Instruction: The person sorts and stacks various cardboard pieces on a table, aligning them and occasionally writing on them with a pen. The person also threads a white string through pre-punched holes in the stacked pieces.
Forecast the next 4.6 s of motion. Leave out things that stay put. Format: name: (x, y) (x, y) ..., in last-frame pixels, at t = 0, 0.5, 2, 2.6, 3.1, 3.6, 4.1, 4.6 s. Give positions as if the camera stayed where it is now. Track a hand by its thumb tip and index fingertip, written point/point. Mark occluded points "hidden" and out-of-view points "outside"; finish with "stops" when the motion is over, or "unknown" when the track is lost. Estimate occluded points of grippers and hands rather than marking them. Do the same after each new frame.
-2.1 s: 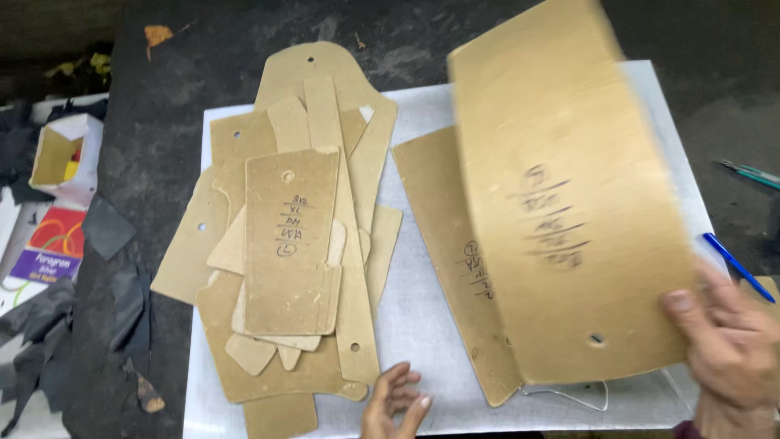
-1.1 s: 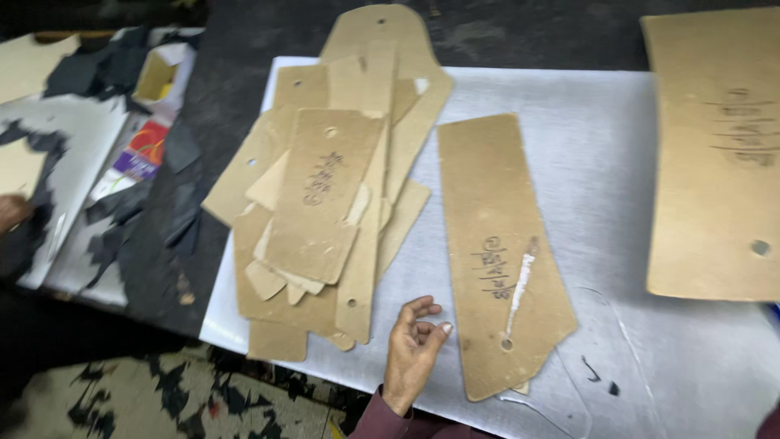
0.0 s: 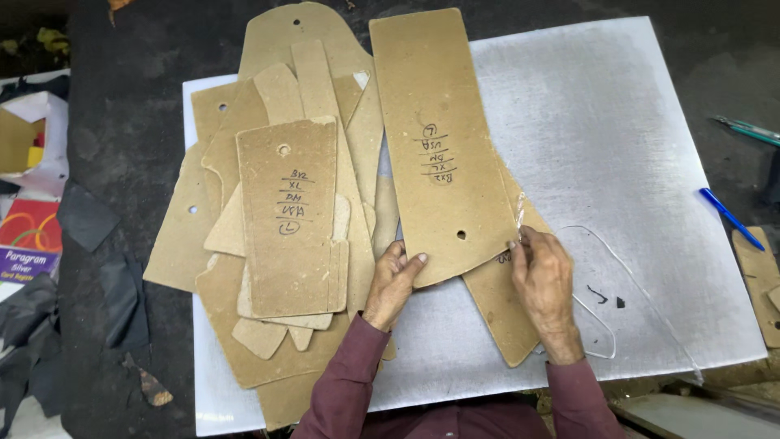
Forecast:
large rectangular cardboard panel: (441, 146) (431, 140) (483, 172) (488, 163) (493, 169) (483, 181) (449, 127) (449, 127)
notched cardboard piece: (290, 217) (290, 217) (290, 217) (290, 217) (290, 217) (290, 217) (290, 217) (288, 197)
white string: (615, 262) (615, 262) (618, 259) (614, 255) (620, 256) (611, 252) (526, 324) (505, 269)
left hand: (421, 257)/(423, 245) (404, 237)/(410, 229) (524, 323)/(524, 293) (523, 325)/(531, 294) (534, 334)/(527, 299) (517, 290)/(518, 280) (502, 319)/(493, 318) (354, 216)/(281, 199)
right hand: (519, 241)/(525, 229) (515, 222)/(515, 199) (529, 275)/(523, 260) (535, 266)/(530, 252) (559, 296)/(542, 279) (542, 288)/(535, 260) (533, 312)/(537, 280) (502, 269)/(505, 266)

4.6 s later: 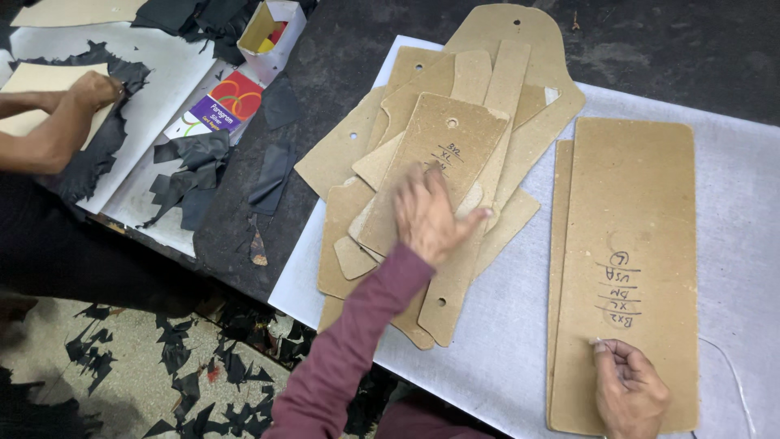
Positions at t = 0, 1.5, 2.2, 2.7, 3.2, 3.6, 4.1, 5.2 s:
notched cardboard piece: (439, 171) (650, 281) (666, 287) (668, 290) (662, 315) (643, 319) stops
white string: (603, 348) (749, 394) (752, 392) (751, 391) outside (600, 391) (595, 361) (614, 391)
left hand: (495, 215)/(440, 168) (589, 368)/(613, 350) (615, 373)/(640, 359) (628, 380)/(645, 355) (675, 408)/(659, 392) (599, 393)/(591, 385) (483, 297)/(456, 261) (634, 394)/(629, 353)
right hand: (604, 345)/(609, 344) (638, 359)/(630, 347) (648, 359)/(661, 340) (650, 371)/(649, 351) (713, 425)/(730, 385) (610, 408)/(628, 380) (591, 359)/(597, 360) (609, 379)/(611, 369)

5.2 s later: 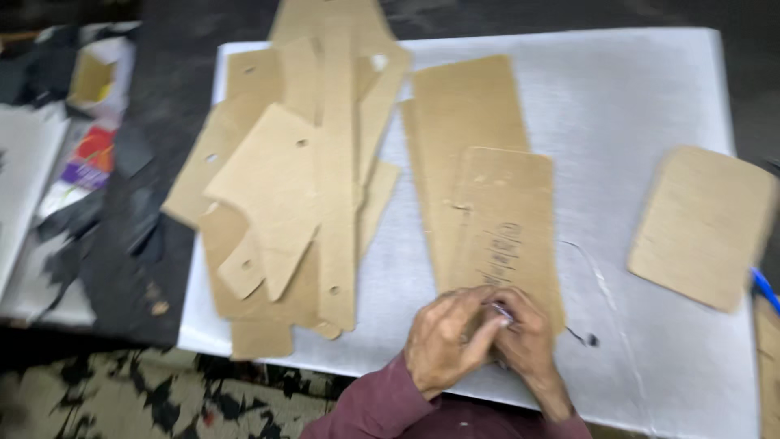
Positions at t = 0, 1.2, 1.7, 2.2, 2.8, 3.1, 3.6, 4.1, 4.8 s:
pointed cardboard piece with curved cutout: (271, 189) (241, 151) (442, 186) stops
blue pen: (765, 289) (765, 289) (506, 294) (328, 297) outside (31, 184) (46, 183) (1, 178) hidden
white string: (502, 315) (501, 320) (501, 343) stops
left hand: (489, 316)/(479, 281) (261, 204)/(243, 191) (416, 267)/(392, 236) (306, 319)/(302, 300) (63, 198)/(61, 197) (103, 190)/(101, 187) (109, 199)/(109, 193) (55, 184)/(45, 177) (272, 283)/(264, 267)
right hand: (488, 307)/(490, 297) (514, 305)/(519, 285) (641, 261)/(657, 251) (368, 279)/(359, 274) (345, 238)/(351, 210) (354, 244)/(356, 217) (340, 261)/(341, 231) (358, 255)/(365, 226) (366, 287)/(365, 268)

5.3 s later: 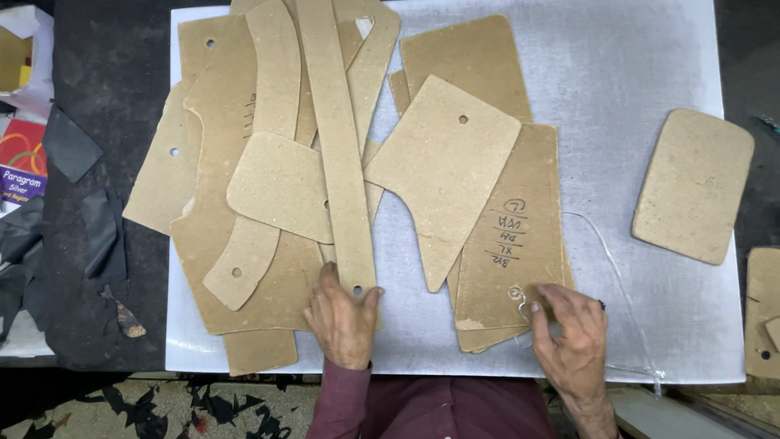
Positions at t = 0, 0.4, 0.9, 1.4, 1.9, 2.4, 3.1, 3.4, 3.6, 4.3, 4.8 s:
long narrow cardboard strip: (339, 146) (352, 141) (392, 134) (408, 136) (432, 144) (427, 140) (440, 143) (454, 148) (455, 148) stops
white string: (524, 311) (524, 311) (524, 311) (540, 334) (476, 325) (493, 306) (526, 289) (507, 288) (501, 288) (492, 284) (492, 274)
left hand: (376, 288)/(331, 269) (355, 282)/(344, 269) (405, 265)/(401, 248) (418, 265)/(412, 255) (473, 308)/(463, 272) (461, 262)/(432, 233) (471, 240)/(443, 221) (453, 247)/(463, 223) (451, 247)/(460, 222) (452, 246)/(457, 224) (469, 250)/(463, 225)
right hand: (536, 311)/(542, 289) (590, 235)/(597, 217) (584, 288)/(586, 279) (545, 349)/(547, 333) (531, 395)/(528, 367) (445, 355)/(432, 339) (541, 303)/(541, 293) (519, 300)/(521, 289) (509, 297)/(510, 287) (499, 291)/(498, 285) (475, 267)/(475, 263)

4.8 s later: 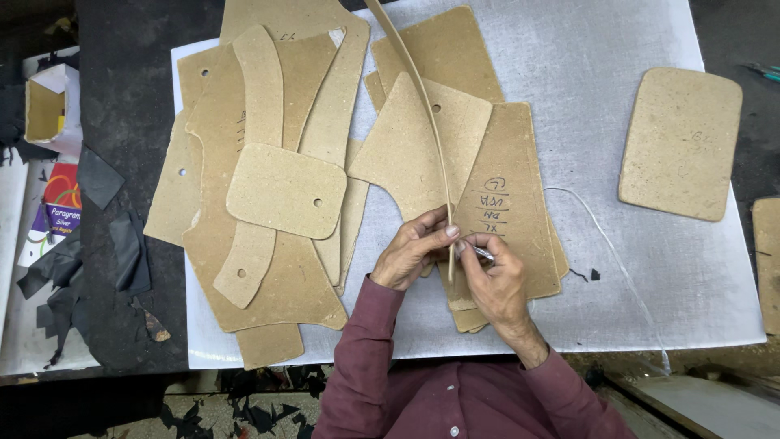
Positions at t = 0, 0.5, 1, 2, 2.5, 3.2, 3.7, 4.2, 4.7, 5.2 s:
pointed cardboard piece with curved cutout: (418, 149) (418, 149) (418, 149) (418, 149) (418, 149) (409, 159) (399, 130) (454, 163) (449, 154) (489, 176)
long narrow cardboard strip: (436, 134) (440, 136) (441, 136) (459, 142) (465, 149) (444, 61) stops
white string: (480, 252) (484, 257) (486, 250) (490, 267) (487, 261) (515, 246) (523, 240) (535, 241) (524, 242) (514, 288)
left hand: (453, 231)/(451, 210) (456, 231)/(448, 210) (474, 233)/(451, 216) (474, 258)/(473, 245) (472, 261)/(470, 258) (412, 209)/(379, 199) (381, 196)/(373, 185) (405, 146)/(396, 121) (464, 224)/(469, 202) (488, 264)/(497, 236)
right hand: (464, 247)/(464, 244) (465, 254)/(459, 246) (479, 255)/(472, 247) (501, 253)/(485, 248) (502, 255)/(501, 263) (514, 257)/(509, 245) (528, 246)/(527, 235) (540, 244)/(538, 236) (529, 247)/(528, 240) (510, 236)/(503, 227)

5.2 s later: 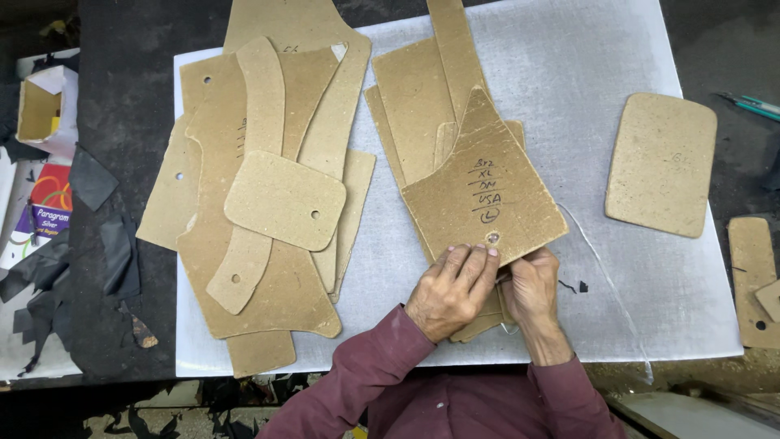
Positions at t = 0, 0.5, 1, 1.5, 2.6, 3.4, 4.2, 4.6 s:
pointed cardboard piece with curved cutout: (484, 189) (481, 190) (476, 191) (464, 156) stops
small rounded cardboard rectangle with hole: (285, 201) (285, 201) (285, 201) (285, 201) (411, 156) (482, 223) (490, 226) (490, 226)
white string: (506, 299) (503, 304) (497, 286) (499, 301) (491, 260) (506, 306) (481, 251) (478, 277)
left hand: (481, 275)/(491, 248) (479, 277)/(487, 252) (481, 250)/(477, 241) (470, 289)/(469, 285) (368, 171)/(373, 173) (451, 271)/(456, 268) (471, 259)/(468, 252) (468, 279)/(476, 277)
right hand: (502, 248)/(496, 239) (502, 243)/(503, 227) (515, 256)/(504, 249) (526, 299)/(551, 262) (493, 261)/(491, 252) (501, 252)/(498, 238) (548, 270)/(585, 237) (484, 282)/(486, 271)

